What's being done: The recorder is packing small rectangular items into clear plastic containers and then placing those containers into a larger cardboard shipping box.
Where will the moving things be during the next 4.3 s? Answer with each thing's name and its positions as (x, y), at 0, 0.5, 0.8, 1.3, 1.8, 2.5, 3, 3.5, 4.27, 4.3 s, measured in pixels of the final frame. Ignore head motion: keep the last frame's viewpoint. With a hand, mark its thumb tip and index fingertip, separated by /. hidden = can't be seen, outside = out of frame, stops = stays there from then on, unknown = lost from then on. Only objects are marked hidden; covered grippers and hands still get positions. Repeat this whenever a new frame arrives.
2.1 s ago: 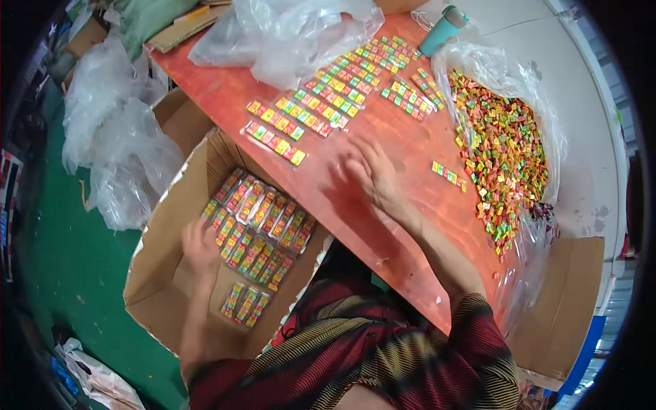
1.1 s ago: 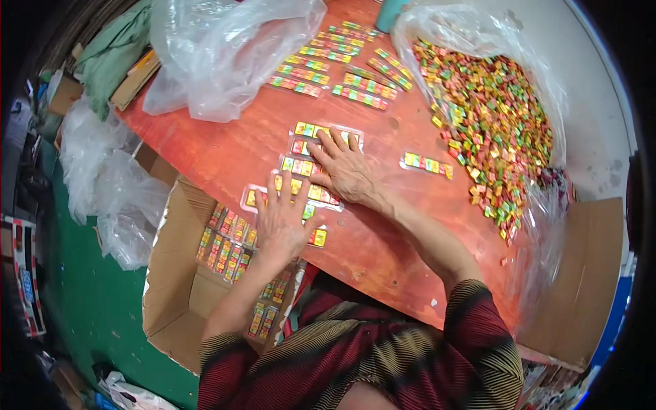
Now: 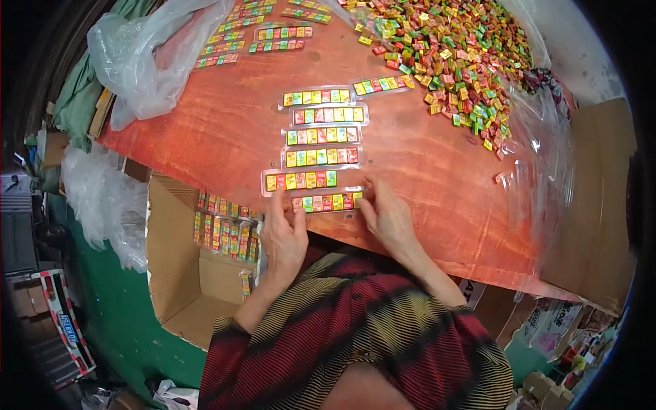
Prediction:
clear pack of colorful pieces: (328, 203) (312, 189) (304, 182) (325, 164) (329, 168) (330, 143) (332, 114) (319, 91) (307, 105) (303, 108)
left hand: (300, 210)/(284, 191) (279, 190)/(269, 177) (271, 176)/(254, 161) (297, 167)/(286, 150) (305, 167)/(287, 148) (303, 137)/(290, 124) (308, 115)/(291, 105) (299, 93)/(286, 90) (299, 87)/(269, 84) (298, 91)/(267, 87)
right hand: (367, 201)/(372, 180) (346, 183)/(348, 170) (338, 183)/(348, 161) (357, 166)/(363, 148) (358, 165)/(367, 144) (354, 143)/(362, 127) (357, 118)/(367, 102) (338, 93)/(349, 84) (323, 117)/(319, 103) (317, 120)/(312, 103)

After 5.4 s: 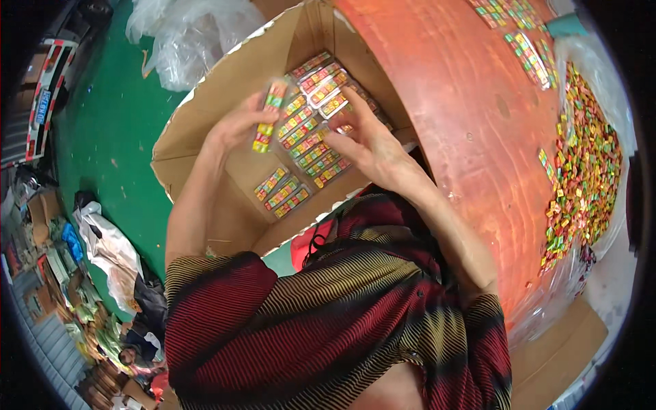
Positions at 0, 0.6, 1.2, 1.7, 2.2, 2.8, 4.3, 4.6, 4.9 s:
clear pack of colorful pieces: (270, 116) (266, 175) (268, 173) (272, 173) (265, 175) hidden hidden hidden hidden
clear pack of colorful pieces: (548, 167) (548, 167) (548, 167) (548, 167) (548, 167) (548, 167) (533, 173) (529, 186) (529, 202)
clear pack of colorful pieces: (524, 59) (524, 59) (524, 59) (524, 59) (524, 59) (514, 63) (482, 164) (488, 167) (483, 163)
clear pack of colorful pieces: (534, 58) (534, 58) (534, 58) (534, 58) (534, 58) (521, 59) (493, 146) stops
clear pack of colorful pieces: hidden hidden hidden hidden hidden (528, 50) (515, 135) stops
clear pack of colorful pieces: (547, 64) (547, 64) (547, 64) (547, 64) (547, 64) (538, 56) (527, 129) stops
clear pack of colorful pieces: (553, 61) (553, 61) (553, 61) (553, 61) (553, 61) (547, 54) (537, 119) stops
left hand: (281, 116)/(287, 98) (274, 180)/(274, 160) (283, 164)/(273, 156) (282, 165)/(274, 159) (242, 132)/(236, 125) (518, 79)/(528, 55) (471, 179)/(481, 142) (466, 168)/(481, 137) (461, 131)/(459, 106)
right hand: (330, 144)/(347, 95) (367, 198)/(363, 172) (365, 202)/(364, 177) (368, 205)/(369, 180) (479, 158)/(476, 146) (533, 53)/(540, 45) (524, 173)/(532, 161) (524, 194)/(530, 190) (531, 205)/(530, 209)

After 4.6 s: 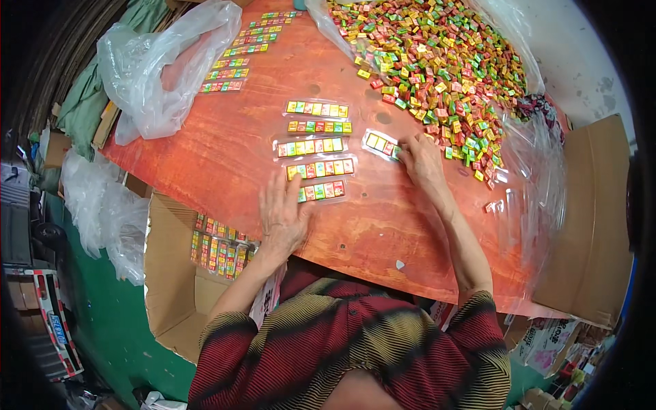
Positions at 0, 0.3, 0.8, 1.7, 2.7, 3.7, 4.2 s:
clear pack of colorful pieces: (391, 149) (404, 159) (318, 195) (309, 201) (319, 160) (332, 126) (323, 118)
left hand: (313, 205)/(298, 176) (280, 189)/(267, 173) (290, 185)/(273, 173) (295, 202)/(276, 179) (303, 163)/(283, 149) (310, 123)/(292, 118) (312, 113)/(295, 107)
right hand: (402, 154)/(405, 144) (418, 154)/(421, 157) (324, 184)/(324, 183) (345, 198)/(352, 176) (349, 158)/(356, 144) (348, 129)/(361, 116) (346, 121)/(354, 113)

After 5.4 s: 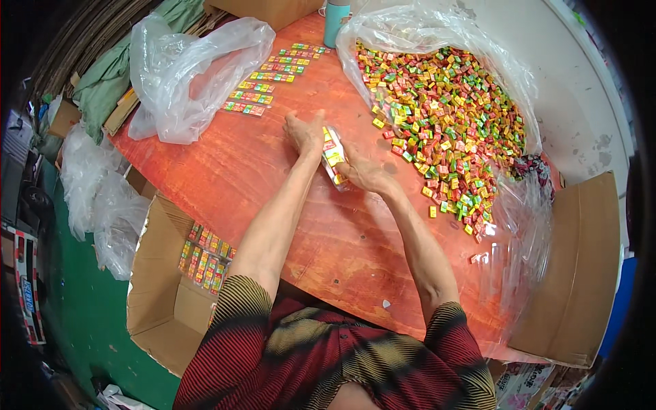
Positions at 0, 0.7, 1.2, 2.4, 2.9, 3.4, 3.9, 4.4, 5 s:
clear pack of colorful pieces: (333, 156) (335, 160) (329, 172) (286, 189) (262, 212) (230, 234) (256, 320) (197, 295) (221, 315)
left hand: (325, 116)/(296, 116) (339, 142)/(335, 144) (339, 146)/(341, 149) (295, 165)/(296, 164) (264, 177)/(266, 176) (239, 212)/(246, 207) (276, 309)/(276, 281) (205, 293)/(204, 276) (228, 315)/(219, 305)
right hand: (340, 166)/(345, 144) (334, 167)/(350, 137) (326, 177)/(345, 147) (311, 217)/(311, 183) (288, 241)/(294, 191) (269, 234)/(277, 190) (255, 284)/(246, 278) (258, 274)/(251, 239) (276, 287)/(273, 264)

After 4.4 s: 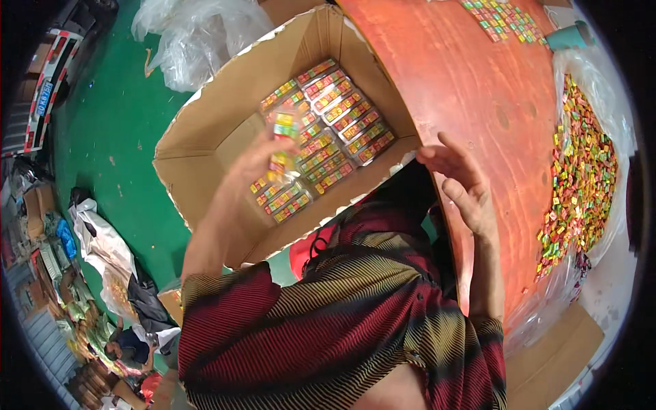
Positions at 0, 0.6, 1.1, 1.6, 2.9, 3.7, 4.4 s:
clear pack of colorful pieces: (283, 146) (260, 173) (258, 168) (260, 170) (236, 182) hidden hidden
clear pack of colorful pieces: hidden hidden hidden hidden hidden (488, 27) (478, 49)
clear pack of colorful pieces: hidden hidden hidden hidden hidden (486, 28) (469, 47)
clear pack of colorful pieces: hidden hidden hidden hidden hidden (487, 19) (470, 28)
clear pack of colorful pieces: (510, 19) (510, 19) (510, 19) (510, 19) (510, 19) (510, 19) (512, 37)
clear pack of colorful pieces: (522, 22) (522, 22) (522, 22) (522, 22) (522, 22) (522, 22) (508, 32)
clear pack of colorful pieces: (525, 21) (525, 21) (525, 21) (525, 21) (525, 21) (525, 21) (511, 30)
clear pack of colorful pieces: hidden hidden hidden hidden hidden (532, 25) (517, 29)
clear pack of colorful pieces: hidden hidden hidden hidden hidden (541, 30) (525, 34)
left hand: (297, 148)/(298, 127) (269, 177)/(263, 161) (268, 175)/(259, 157) (266, 167)/(258, 157) (245, 150)/(242, 144) (489, 42)/(497, 24) (496, 65)/(500, 39)
right hand: (448, 186)/(440, 137) (425, 203)/(424, 173) (415, 197)/(413, 172) (409, 201)/(408, 177) (423, 209)/(419, 185) (517, 23)/(525, 17) (505, 29)/(512, 23)

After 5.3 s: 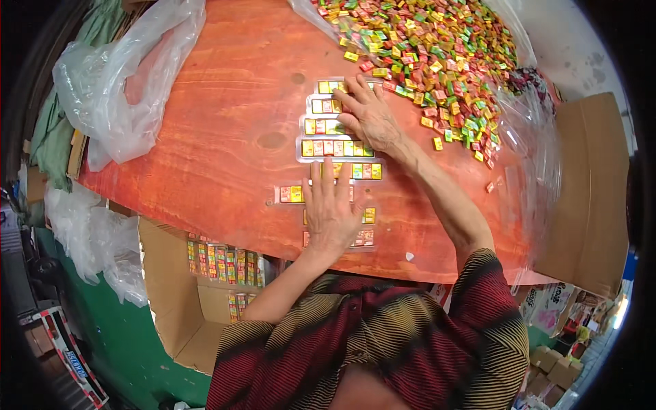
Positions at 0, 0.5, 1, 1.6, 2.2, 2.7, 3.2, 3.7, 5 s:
clear pack of colorful pieces: (338, 239) (340, 237) (340, 226) (339, 219) (326, 200) (345, 185) (356, 162) (355, 186) (339, 129)
clear pack of colorful pieces: (346, 171) (364, 179) (364, 179) (364, 179) (364, 179) (364, 179) (361, 144) (355, 142) hidden
clear pack of colorful pieces: (336, 127) (361, 136) stops
clear pack of colorful pieces: (341, 106) (370, 111) stops
left hand: (370, 196)/(343, 165) (314, 239)/(298, 220) (308, 229)/(299, 213) (311, 222)/(297, 207) (296, 199)/(283, 185) (317, 182)/(304, 172) (327, 160)/(314, 147) (331, 183)/(319, 170) (317, 122)/(301, 110)
right hand: (343, 121)/(342, 93) (376, 238)/(382, 220) (374, 225)/(378, 209) (368, 221)/(375, 200) (352, 207)/(361, 187) (373, 187)/(381, 168) (381, 173)/(387, 157) (382, 188)/(387, 174) (363, 139)/(375, 121)

